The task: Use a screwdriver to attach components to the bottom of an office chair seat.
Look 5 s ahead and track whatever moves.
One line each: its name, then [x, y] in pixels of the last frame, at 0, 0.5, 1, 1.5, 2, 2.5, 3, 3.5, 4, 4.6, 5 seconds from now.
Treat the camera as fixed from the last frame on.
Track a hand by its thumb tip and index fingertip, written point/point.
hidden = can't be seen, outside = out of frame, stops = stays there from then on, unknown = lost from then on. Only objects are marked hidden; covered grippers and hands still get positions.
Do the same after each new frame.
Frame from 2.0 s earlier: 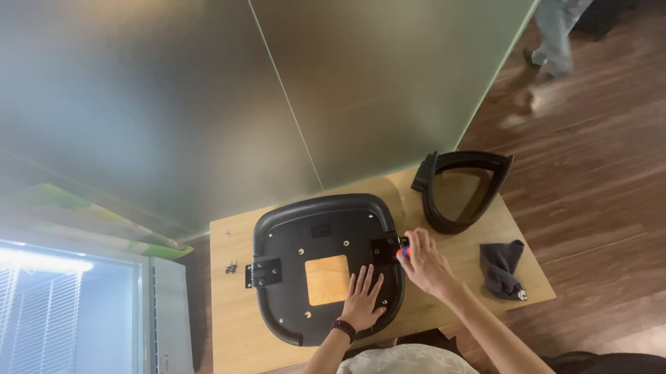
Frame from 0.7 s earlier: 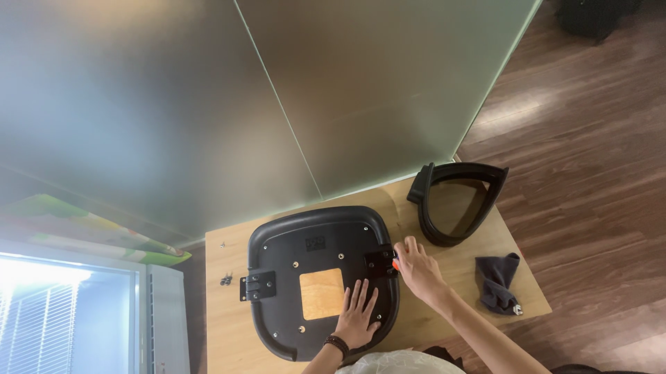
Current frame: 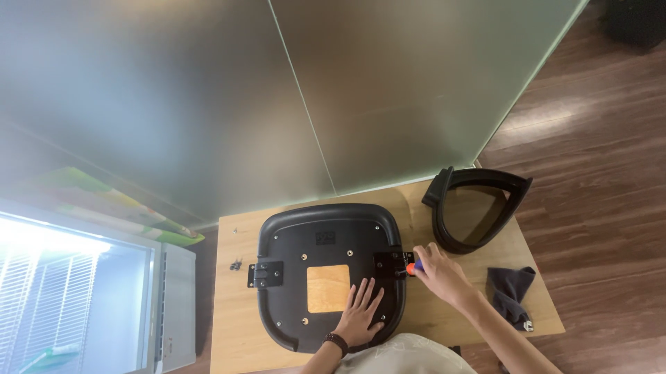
right hand: [413, 269]/[418, 250] [411, 264]/[422, 262] [409, 274]/[401, 266] [409, 278]/[406, 257] [407, 266]/[411, 258] [417, 276]/[411, 261] [417, 274]/[413, 257] [409, 274]/[408, 255] [400, 259]/[409, 250] [401, 267]/[410, 255] [404, 273]/[400, 262]

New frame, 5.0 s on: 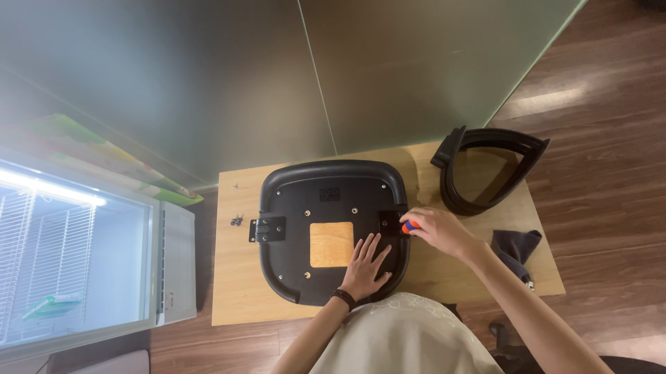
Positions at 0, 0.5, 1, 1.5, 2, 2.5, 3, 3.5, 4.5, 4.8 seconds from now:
orange and blue screwdriver: [409, 225] [408, 228] [411, 225] [410, 223] [411, 220] [411, 222] [409, 224] [416, 228] [434, 248] [430, 249]
left hand: [390, 274]/[389, 245] [390, 275]/[389, 245] [390, 275]/[388, 246] [390, 274]/[388, 245] [390, 274]/[388, 245] [390, 274]/[388, 245] [389, 273]/[387, 244] [389, 274]/[387, 245] [268, 258]/[246, 253] [271, 259]/[259, 258]
right hand: [409, 231]/[405, 220] [411, 235]/[401, 219] [411, 231]/[411, 217] [408, 228]/[414, 216] [412, 226]/[416, 214] [408, 228]/[416, 216] [403, 230]/[414, 217] [416, 231]/[425, 219] [416, 244]/[428, 251] [411, 236]/[418, 238]

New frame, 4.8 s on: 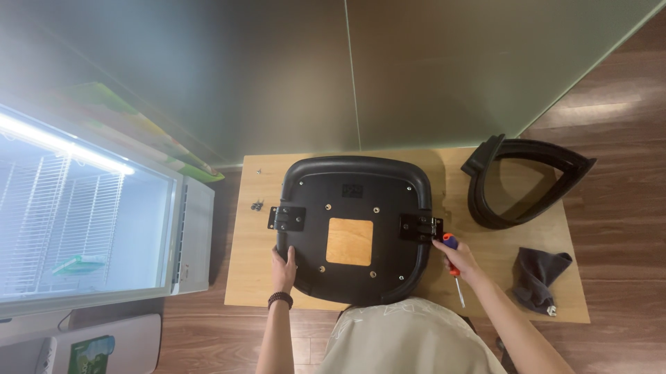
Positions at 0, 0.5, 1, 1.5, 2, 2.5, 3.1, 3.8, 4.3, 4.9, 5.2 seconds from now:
black office chair seat: [353, 230] [353, 229] [362, 223] [365, 223] [366, 217] [368, 221] [365, 213] [365, 207] [365, 208] [364, 212] [362, 219]
orange and blue screwdriver: [453, 258] [443, 246] [463, 232] [466, 224] [482, 220] [476, 232] [479, 234] [475, 183] [534, 205] [512, 272] [486, 293]
black loop armrest: [526, 180] [526, 180] [526, 180] [526, 180] [526, 180] [526, 180] [526, 180] [510, 172] [542, 175] [471, 235] [456, 254]
left hand: [291, 247]/[279, 244] [287, 245]/[285, 250] [297, 247]/[289, 253] [430, 215]/[431, 198] [444, 220]/[447, 194] [448, 199]/[449, 196] [449, 195]/[439, 197] [447, 193]/[431, 199] [447, 196]/[432, 201] [450, 199]/[436, 203] [448, 205]/[437, 207]
right hand: [434, 242]/[441, 246] [427, 228]/[434, 233] [441, 221]/[451, 218] [443, 218]/[454, 210] [456, 215]/[462, 211] [447, 225]/[455, 219] [460, 239]/[447, 219] [466, 185]/[477, 190] [518, 199]/[532, 207] [483, 273]/[493, 260] [459, 291]/[464, 279]

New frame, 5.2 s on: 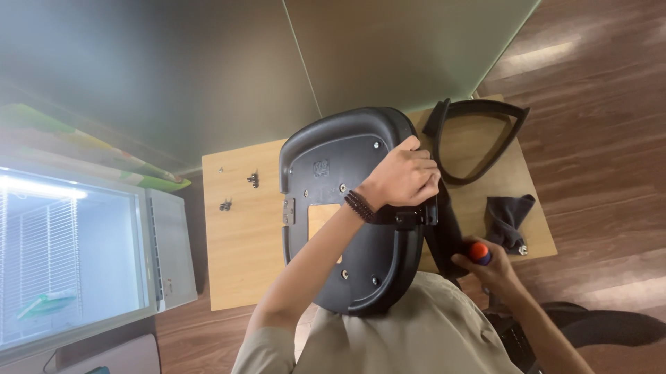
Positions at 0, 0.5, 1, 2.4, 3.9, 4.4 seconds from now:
orange and blue screwdriver: [480, 256] [469, 272] [465, 283] [466, 291] [449, 250] [447, 246]
black loop armrest: [445, 222] [445, 219] [449, 231] [457, 231] [429, 238] [425, 238]
left hand: [434, 180]/[422, 184] [442, 176]/[423, 182] [440, 179]/[445, 170] [440, 190]/[439, 179] [436, 199]/[446, 185] [438, 197]/[456, 179]
right hand: [454, 258]/[456, 246] [441, 270]/[448, 262] [441, 278]/[450, 267] [442, 288]/[451, 272] [437, 235]/[435, 226] [431, 230]/[433, 223]

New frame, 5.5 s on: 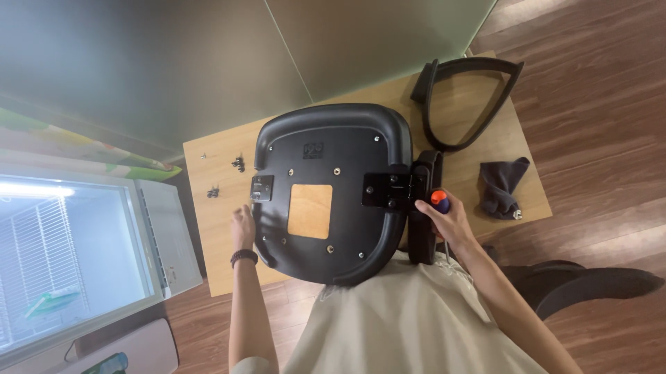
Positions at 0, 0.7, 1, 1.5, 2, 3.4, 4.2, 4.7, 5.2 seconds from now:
black office chair seat: [326, 195] [312, 190] [310, 191] [309, 188] [313, 200] [316, 202] stops
orange and blue screwdriver: [441, 207] [440, 210] [438, 210] [440, 207] [436, 201] [427, 198] stops
left hand: [245, 206]/[232, 209] [234, 209]/[229, 211] [230, 211]/[226, 213] [223, 210]/[218, 210] [239, 227]/[237, 226] [255, 227]/[260, 238] [258, 241]/[266, 244] stops
right hand: [418, 202]/[432, 209] [422, 202]/[428, 208] [425, 200]/[431, 209] [424, 191]/[430, 207] [417, 192]/[430, 211] [406, 193]/[426, 211] stops

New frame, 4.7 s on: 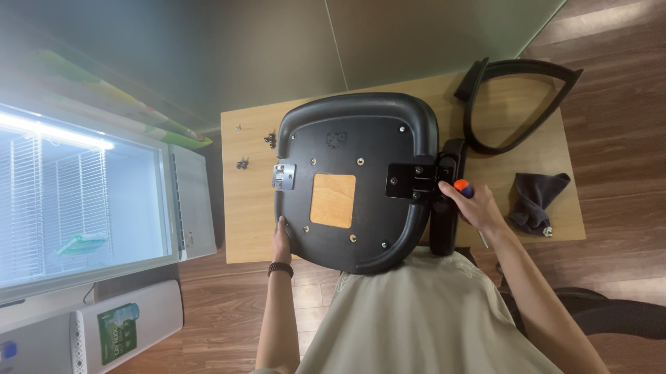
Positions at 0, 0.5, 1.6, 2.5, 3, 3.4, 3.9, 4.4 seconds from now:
black office chair seat: [348, 184] [347, 182] [350, 186] [346, 179] [345, 177] [351, 174] stops
orange and blue screwdriver: [466, 192] [466, 191] [466, 193] [463, 203] [461, 208] [467, 225] [469, 220] [471, 207]
black loop armrest: [446, 197] [451, 193] [455, 197] [448, 202] [445, 199] [453, 197] [479, 189] [480, 176]
left hand: [280, 216]/[286, 220] [282, 215]/[290, 220] [286, 223]/[279, 226] [403, 125]/[394, 103] [404, 121]/[398, 102] [405, 119]/[396, 99] stops
right hand: [442, 185]/[463, 206] [444, 184]/[462, 205] [442, 186]/[461, 208] [440, 192]/[452, 208] [446, 190]/[448, 206] [460, 205]/[456, 217] [473, 192]/[471, 202] [495, 176]/[480, 188]

